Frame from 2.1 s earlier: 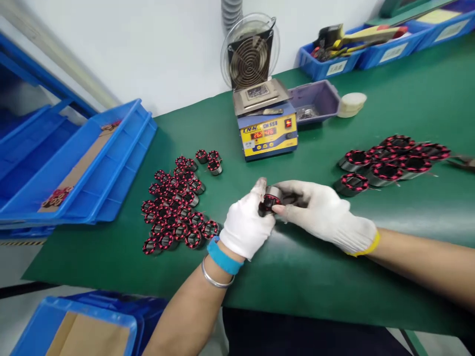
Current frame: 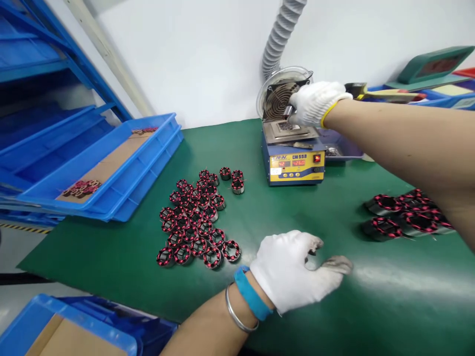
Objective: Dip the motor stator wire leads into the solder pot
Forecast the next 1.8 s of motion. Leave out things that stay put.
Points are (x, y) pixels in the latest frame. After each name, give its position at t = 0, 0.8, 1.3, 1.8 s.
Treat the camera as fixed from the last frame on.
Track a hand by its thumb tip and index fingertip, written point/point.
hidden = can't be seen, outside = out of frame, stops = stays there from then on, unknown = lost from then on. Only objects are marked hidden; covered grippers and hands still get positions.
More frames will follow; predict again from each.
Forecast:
black motor stator with red windings: (292, 115) (271, 189) (294, 188) hidden
left hand: (345, 262)/(326, 252) (289, 208)/(273, 191) (291, 212)/(280, 201) (316, 233)/(304, 218)

